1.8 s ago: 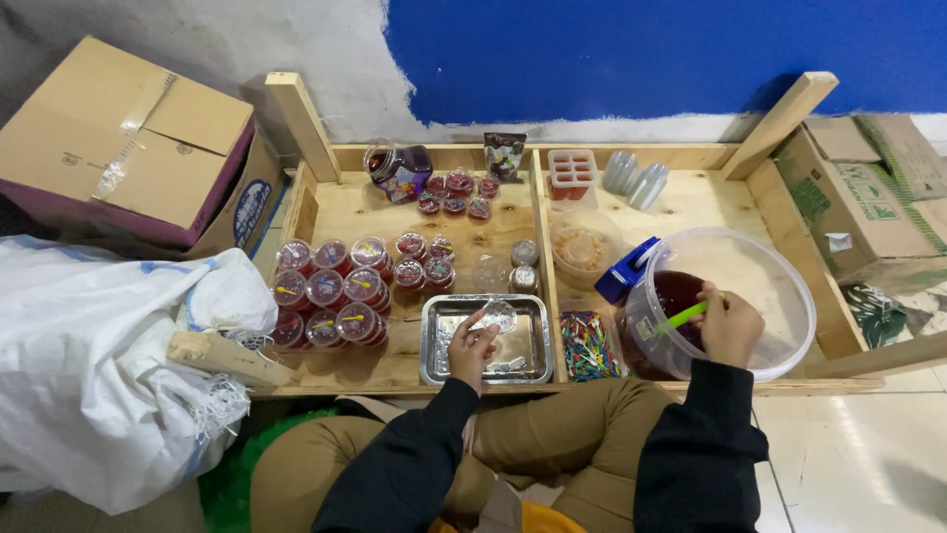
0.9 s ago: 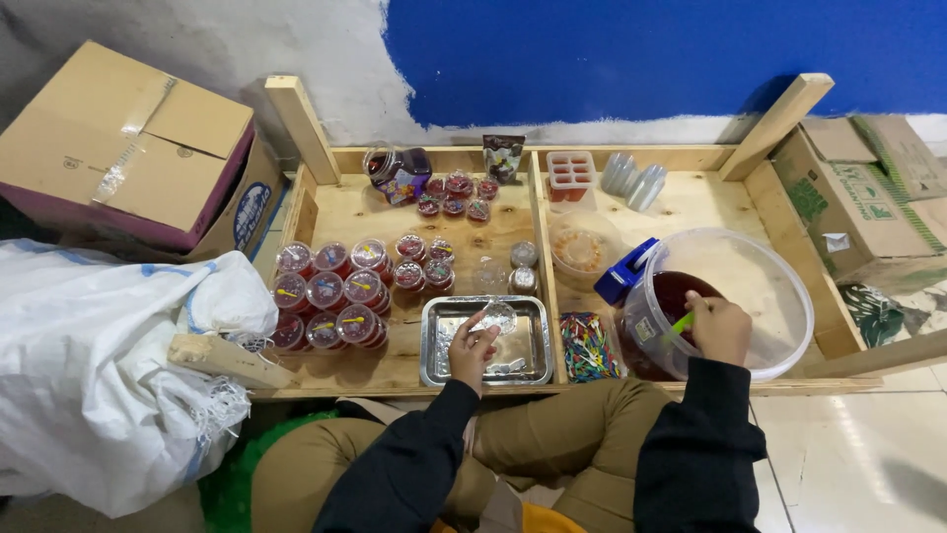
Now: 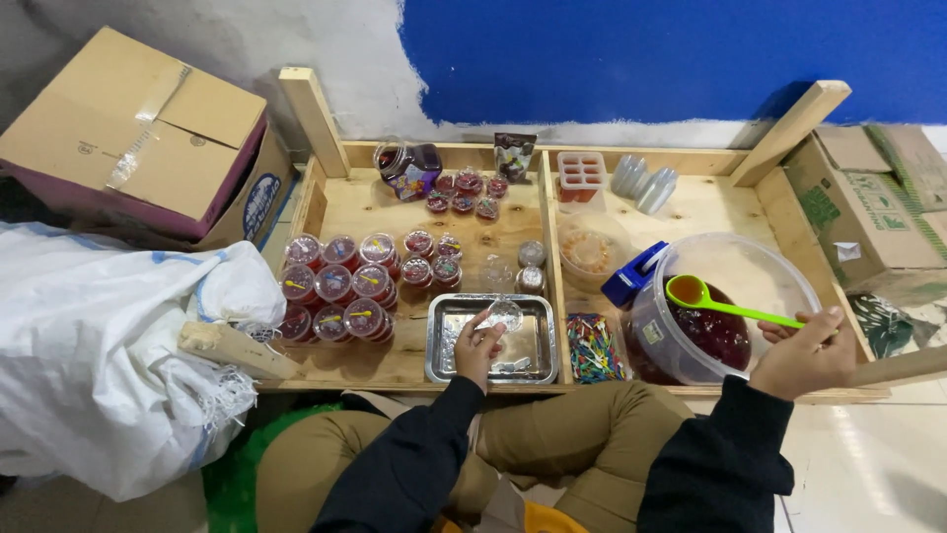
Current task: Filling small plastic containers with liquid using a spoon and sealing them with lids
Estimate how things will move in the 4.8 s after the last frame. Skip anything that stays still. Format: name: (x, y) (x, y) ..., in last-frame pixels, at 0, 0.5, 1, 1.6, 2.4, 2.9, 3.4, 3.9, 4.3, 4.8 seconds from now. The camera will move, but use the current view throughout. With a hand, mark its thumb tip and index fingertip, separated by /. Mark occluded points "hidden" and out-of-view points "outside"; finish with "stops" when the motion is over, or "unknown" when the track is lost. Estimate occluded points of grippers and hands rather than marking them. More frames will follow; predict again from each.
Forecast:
green plastic ladle spoon: (732, 308) (681, 299) (568, 309) (549, 308) (548, 304) (704, 271) (726, 306) (711, 319) (721, 303) (722, 292)
right hand: (840, 311)/(808, 312) (798, 300)/(768, 305) (648, 291)/(621, 307) (606, 304)/(589, 308) (643, 310)/(628, 303) (784, 317)/(766, 303) (749, 298)/(751, 297) (754, 301)/(744, 306) (800, 316)/(775, 312) (825, 321)/(789, 312)

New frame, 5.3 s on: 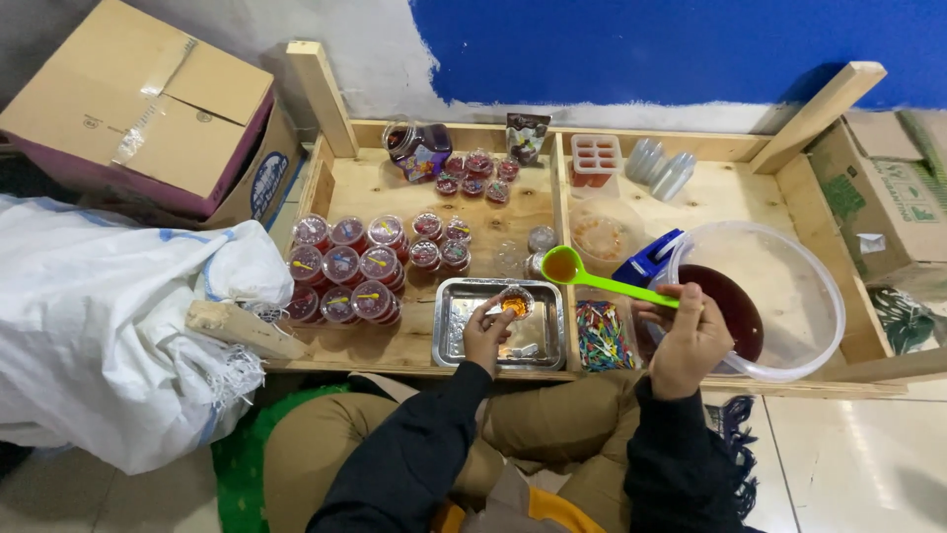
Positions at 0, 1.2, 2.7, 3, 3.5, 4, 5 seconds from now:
green plastic ladle spoon: (608, 284) (555, 287) (502, 344) stops
left hand: (513, 311)/(500, 298) (511, 309)/(498, 296) (503, 305)/(492, 296) (506, 306)/(495, 296) (521, 313)/(514, 300) (516, 308)/(508, 293) (501, 285)/(499, 280)
right hand: (703, 286)/(670, 291) (622, 300)/(594, 296) (527, 321)/(532, 331) (545, 289)/(536, 289) (573, 267)/(548, 261) (533, 290)/(537, 291) (509, 289)/(512, 275)

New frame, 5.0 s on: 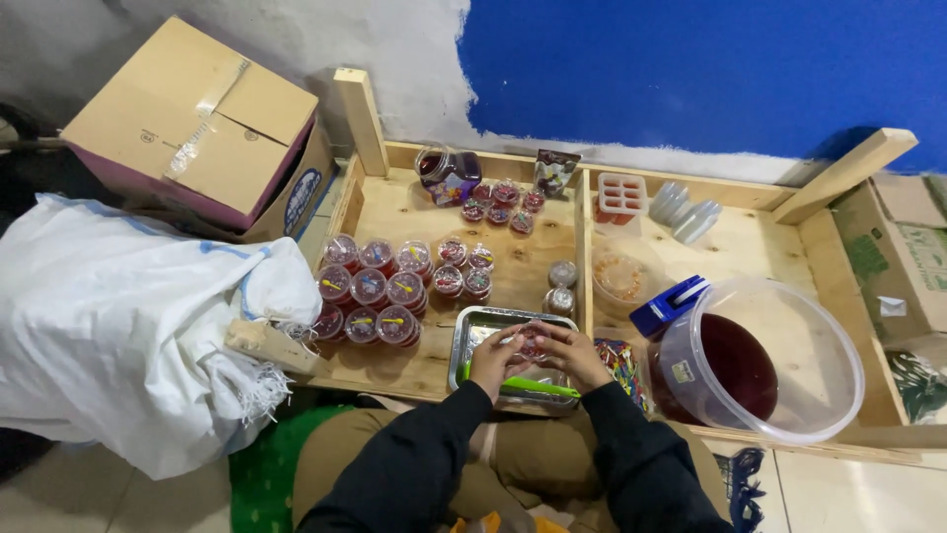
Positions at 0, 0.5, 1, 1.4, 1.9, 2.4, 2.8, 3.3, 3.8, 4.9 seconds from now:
right hand: (532, 340)/(534, 323) (540, 328)/(537, 324) (546, 315)/(534, 334) (541, 317)/(521, 321) (537, 324)/(523, 321) (536, 326)/(525, 325) (532, 326)/(523, 323) (522, 341)/(522, 317) (526, 334)/(524, 317) (532, 325)/(526, 327)

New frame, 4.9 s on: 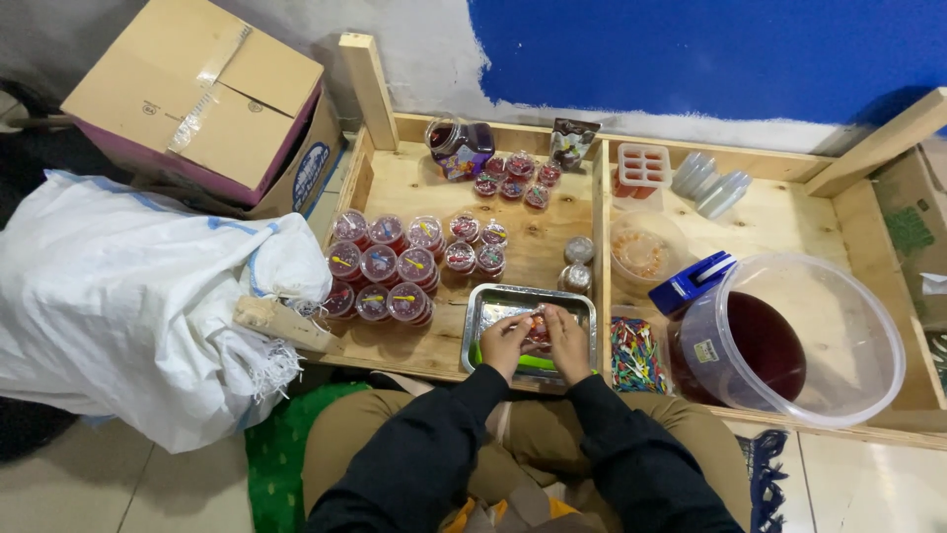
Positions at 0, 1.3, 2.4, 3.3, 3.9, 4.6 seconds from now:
tiny plastic dessert spoon: hidden hidden hidden hidden (599, 329) (533, 350)
left hand: (530, 318)/(528, 312) (519, 329)/(507, 306) (622, 349)/(619, 341) (621, 340)/(618, 341) (596, 337)/(597, 321) (532, 352)/(522, 332)
right hand: (546, 307)/(540, 309) (529, 336)/(535, 306) (623, 336)/(620, 332) (624, 337)/(623, 338) (606, 337)/(605, 325) (539, 360)/(535, 347)

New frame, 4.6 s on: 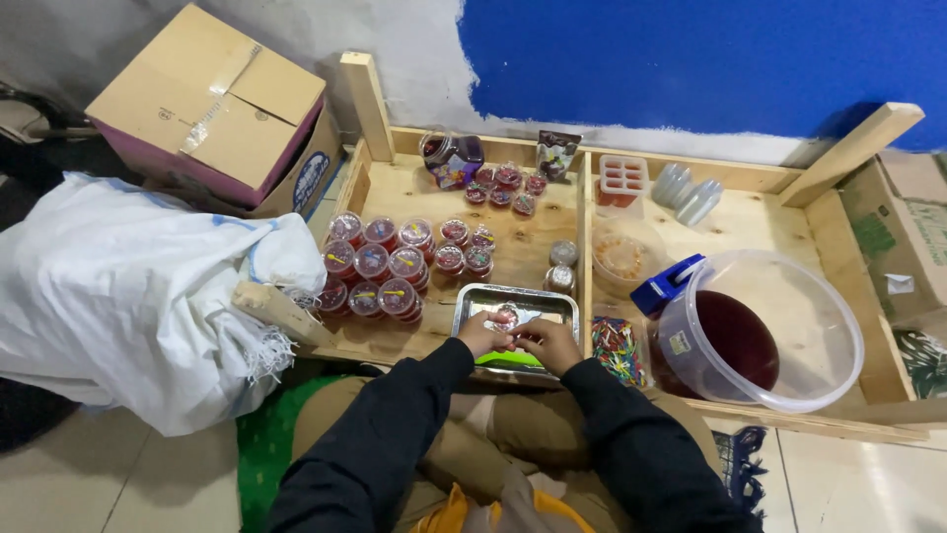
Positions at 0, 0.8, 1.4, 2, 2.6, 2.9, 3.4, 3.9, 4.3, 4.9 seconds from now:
small clear cup with hinged lid: (503, 318) (503, 318) (503, 318) (503, 309) (503, 308) (504, 310) (510, 288) (512, 240) (484, 221) (479, 222)
tiny plastic dessert spoon: (513, 336) (505, 302) (504, 307) (503, 307) (504, 307) (504, 308) (510, 287) (512, 239) (484, 219) (479, 220)
left hand: (513, 339)/(504, 322) (500, 313)/(495, 303) (489, 316)/(487, 305) (493, 315)/(489, 309) (492, 317)/(492, 315) (492, 314)/(492, 314) (500, 290)/(496, 286) (502, 266)/(501, 268) (497, 252)/(502, 249) (501, 251)/(503, 248)
right hand: (518, 343)/(514, 330) (517, 307)/(517, 306) (512, 312)/(513, 311) (513, 312)/(516, 316) (513, 314)/(520, 316) (513, 313)/(520, 309) (519, 291)/(526, 288) (525, 246)/(534, 247) (500, 226)/(507, 224) (496, 229)/(501, 228)

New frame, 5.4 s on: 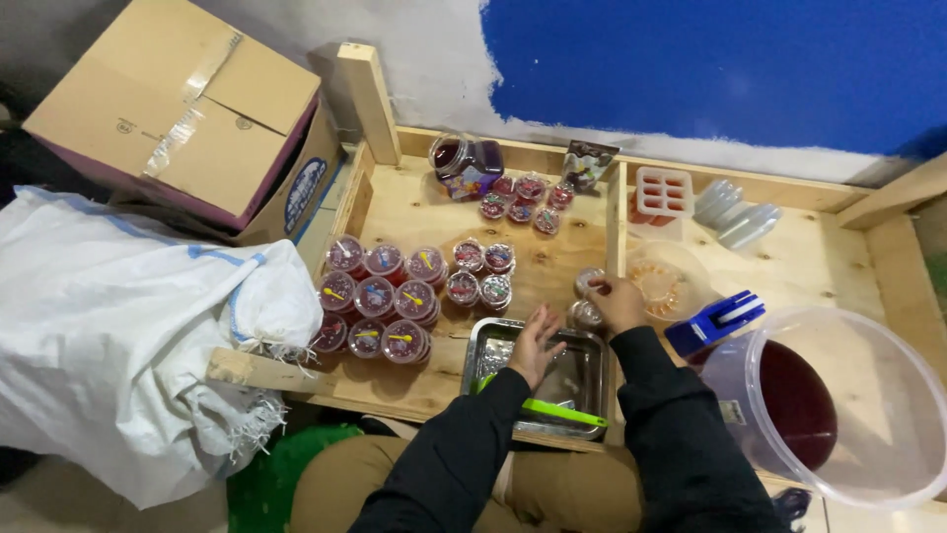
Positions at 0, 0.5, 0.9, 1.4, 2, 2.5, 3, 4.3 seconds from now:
small clear cup with hinged lid: (586, 312) (585, 312) (591, 309) (595, 310) (594, 310) (588, 314) (593, 311) (570, 357)
left hand: (542, 305)/(543, 302) (551, 309)/(558, 305) (552, 311)/(550, 305) (551, 310)/(548, 303) (552, 309)/(547, 302) (554, 307)/(548, 302) (550, 304)/(542, 301) (543, 406)/(540, 393)
right hand: (587, 293)/(592, 285) (584, 325)/(591, 302) (585, 316)/(595, 298) (587, 316)/(595, 299) (587, 318)/(596, 297) (587, 327)/(589, 304) (589, 322)/(591, 301) (592, 376)/(586, 350)

